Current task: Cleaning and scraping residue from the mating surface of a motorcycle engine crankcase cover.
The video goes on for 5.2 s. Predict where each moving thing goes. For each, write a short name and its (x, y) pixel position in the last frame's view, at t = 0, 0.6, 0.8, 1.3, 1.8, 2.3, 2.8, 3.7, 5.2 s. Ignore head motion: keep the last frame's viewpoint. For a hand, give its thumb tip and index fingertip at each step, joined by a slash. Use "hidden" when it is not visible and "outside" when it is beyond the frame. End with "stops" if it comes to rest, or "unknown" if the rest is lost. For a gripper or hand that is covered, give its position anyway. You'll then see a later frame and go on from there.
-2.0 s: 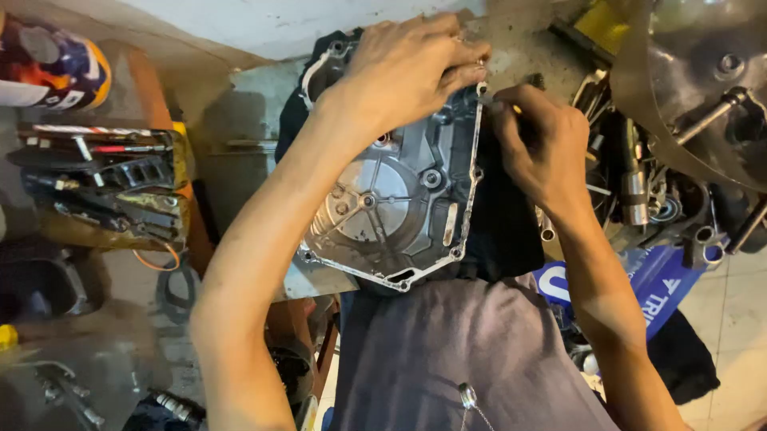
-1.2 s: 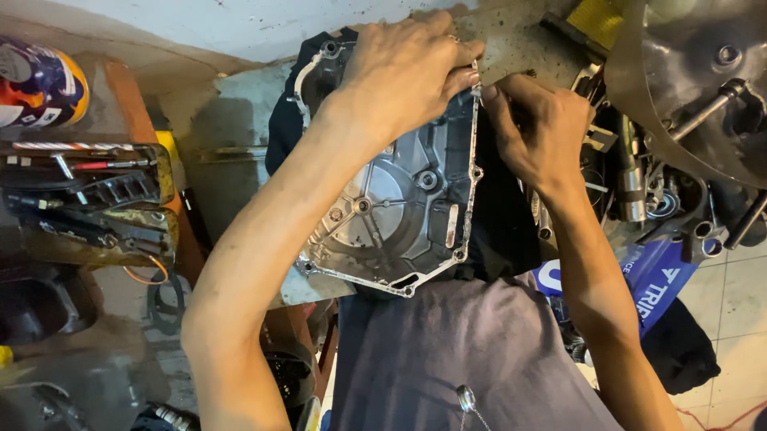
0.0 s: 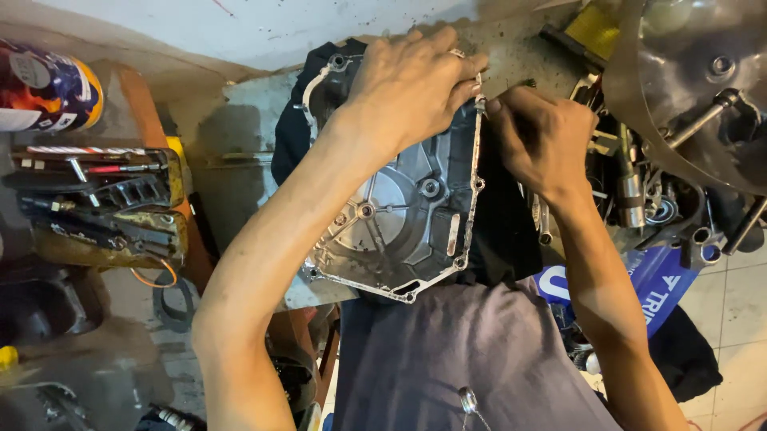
silver metal crankcase cover: (391, 172) (394, 173) (392, 171) (397, 172) (403, 173) (394, 173) (395, 176) (381, 189) (389, 237)
yellow utility knife: (550, 123) (552, 125) (550, 119) (554, 123) (562, 125) (552, 139) (557, 131) (537, 151) (568, 208)
left hand: (471, 90)/(480, 60) (474, 89)/(486, 61) (460, 83)/(481, 57) (449, 76)/(485, 57) (464, 80)/(493, 67) (467, 88)/(480, 56) (460, 87)/(482, 62) (457, 109)/(472, 68) (473, 228)/(443, 133)
right hand: (493, 104)/(507, 115) (498, 104)/(510, 116) (491, 97)/(505, 109) (498, 102)/(504, 107) (503, 106)/(514, 118) (508, 115)/(513, 127) (504, 104)/(517, 124) (513, 122)/(504, 123) (498, 215)/(487, 175)

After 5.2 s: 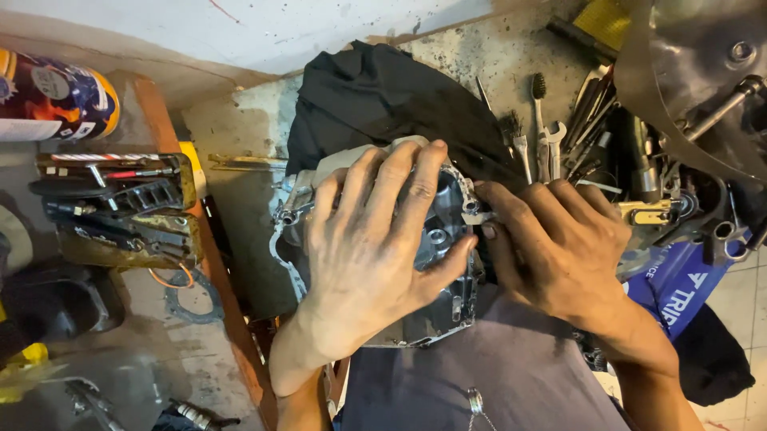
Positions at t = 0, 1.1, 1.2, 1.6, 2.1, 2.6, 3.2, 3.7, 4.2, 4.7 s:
silver metal crankcase cover: (381, 245) (384, 253) (382, 255) (384, 254) (390, 259) (390, 262) (389, 264) (390, 270) stops
yellow utility knife: (568, 215) (587, 211) (588, 208) (588, 215) (596, 208) (601, 185) (601, 201) (602, 194) (603, 183) (618, 177)
left hand: (467, 236)/(434, 142) (474, 228)/(442, 156) (474, 226)/(448, 157) (476, 235)/(443, 154) (477, 225)/(447, 155) (467, 208)/(438, 148) (478, 220)/(437, 150) (473, 211)/(445, 157) (467, 204)/(443, 161) (455, 196)/(438, 161)
right hand: (497, 222)/(484, 181) (502, 224)/(486, 175) (497, 218)/(487, 180) (504, 231)/(487, 175) (498, 226)/(489, 172) (499, 203)/(491, 169) (506, 221)/(481, 165) (504, 206)/(486, 169) (498, 207)/(477, 163) (521, 177)/(512, 114)

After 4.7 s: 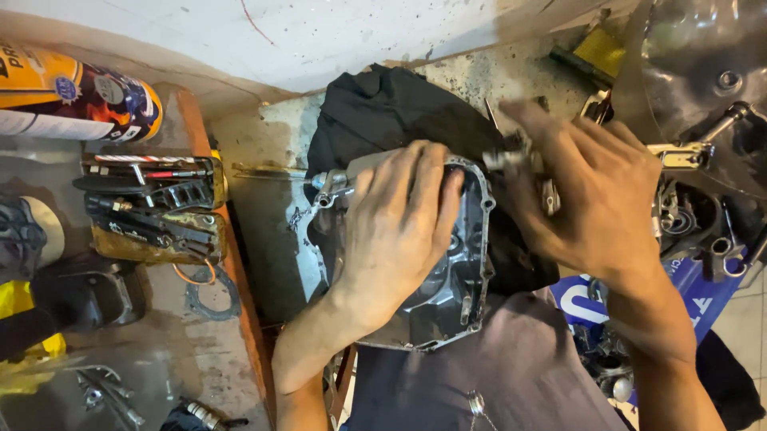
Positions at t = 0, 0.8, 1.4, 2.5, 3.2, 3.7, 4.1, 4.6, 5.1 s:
yellow utility knife: (597, 157) (600, 131) (602, 129) (576, 146) (573, 154) (563, 151) (572, 129) (574, 152) (570, 149)
left hand: (457, 180)/(443, 149) (479, 189)/(431, 160) (468, 185)/(430, 169) (441, 165)/(416, 172) (432, 165)/(407, 170) (417, 177)/(433, 132) (407, 182)/(429, 124) (409, 182)/(431, 124) (409, 170)/(429, 118)
right hand: (515, 161)/(506, 104) (507, 177)/(476, 148) (499, 173)/(481, 127) (544, 125)/(551, 101) (526, 145)/(527, 134) (494, 168)/(494, 150) (484, 145)/(483, 143) (495, 173)/(488, 159) (490, 165)/(488, 157)

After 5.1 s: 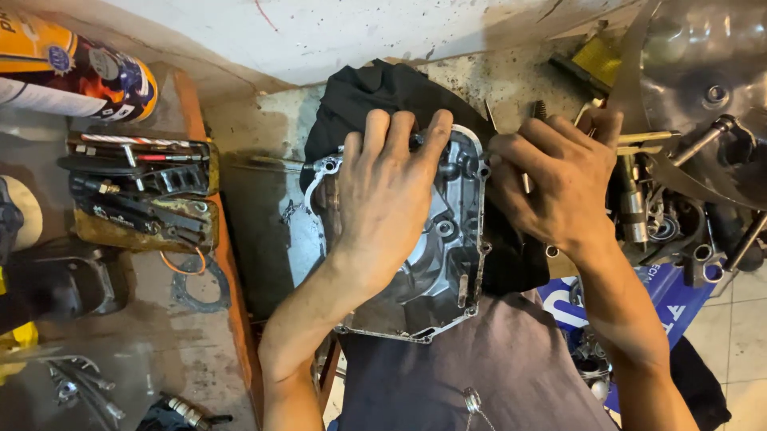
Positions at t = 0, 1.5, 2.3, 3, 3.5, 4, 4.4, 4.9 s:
silver metal crankcase cover: (398, 235) (394, 203) stops
yellow utility knife: (578, 148) (549, 162) (552, 165) (554, 177) (554, 170) (552, 148) (547, 154) (552, 161)
left hand: (418, 163)/(443, 110) (403, 122)/(426, 75) (404, 123)/(426, 77) (406, 119)/(428, 81) stops
right hand: (497, 162)/(496, 154) (478, 185)/(481, 172) (484, 186)/(486, 177) (483, 200)/(488, 192) (487, 199)/(490, 187) (477, 158)/(478, 150) (474, 159)/(480, 154) (482, 175)/(485, 165)

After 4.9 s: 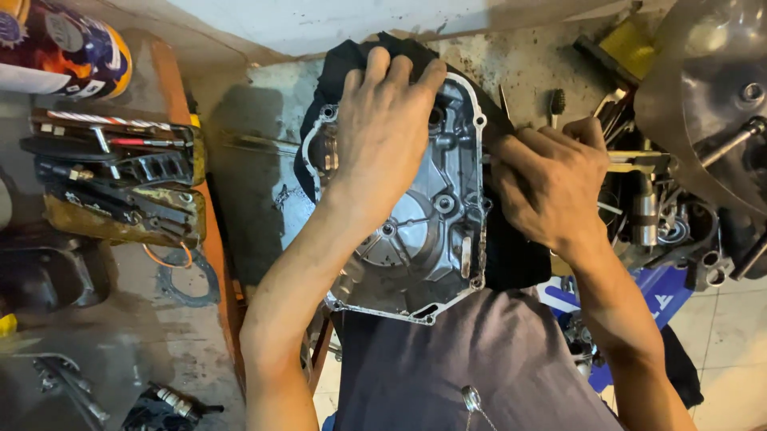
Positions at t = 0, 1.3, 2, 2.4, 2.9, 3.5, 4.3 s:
yellow utility knife: (575, 160) (571, 184) (573, 177) (572, 173) (579, 178) (577, 188) (570, 214)
left hand: (418, 104)/(437, 63) (418, 96)/(436, 61) (423, 98)/(439, 58) (421, 98)/(438, 61) (426, 102)/(441, 65) (417, 98)/(437, 62) (472, 176)/(483, 163)
right hand: (496, 171)/(500, 160) (499, 206)/(500, 196) (500, 212)/(505, 194) (506, 204)/(505, 187) (509, 214)/(508, 196) (508, 226)/(508, 206) (523, 191)/(526, 178)

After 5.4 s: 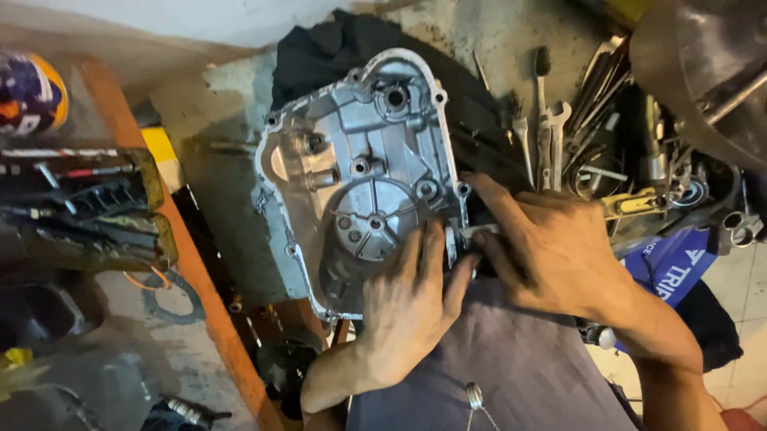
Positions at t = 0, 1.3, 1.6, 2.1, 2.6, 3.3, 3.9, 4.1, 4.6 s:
silver metal crankcase cover: (363, 189) (367, 176) (370, 152) (367, 142) (387, 134) (384, 130) (378, 135) stops
yellow utility knife: (563, 217) (544, 239) (535, 221) (525, 230) (532, 235) (531, 237) (525, 244) stops
left hand: (474, 264)/(436, 221) (448, 270)/(415, 245) (472, 232)/(429, 209) (474, 257)/(413, 240) (470, 251)/(419, 264) (460, 246)/(410, 264) (448, 256)/(406, 262) (450, 257)/(405, 263) (443, 256)/(404, 255)
right hand: (482, 241)/(476, 172) (505, 231)/(502, 221) (502, 215)/(492, 201) (494, 242)/(483, 211) (484, 247)/(475, 224) (481, 242)/(476, 218) (476, 257)/(468, 238) stops

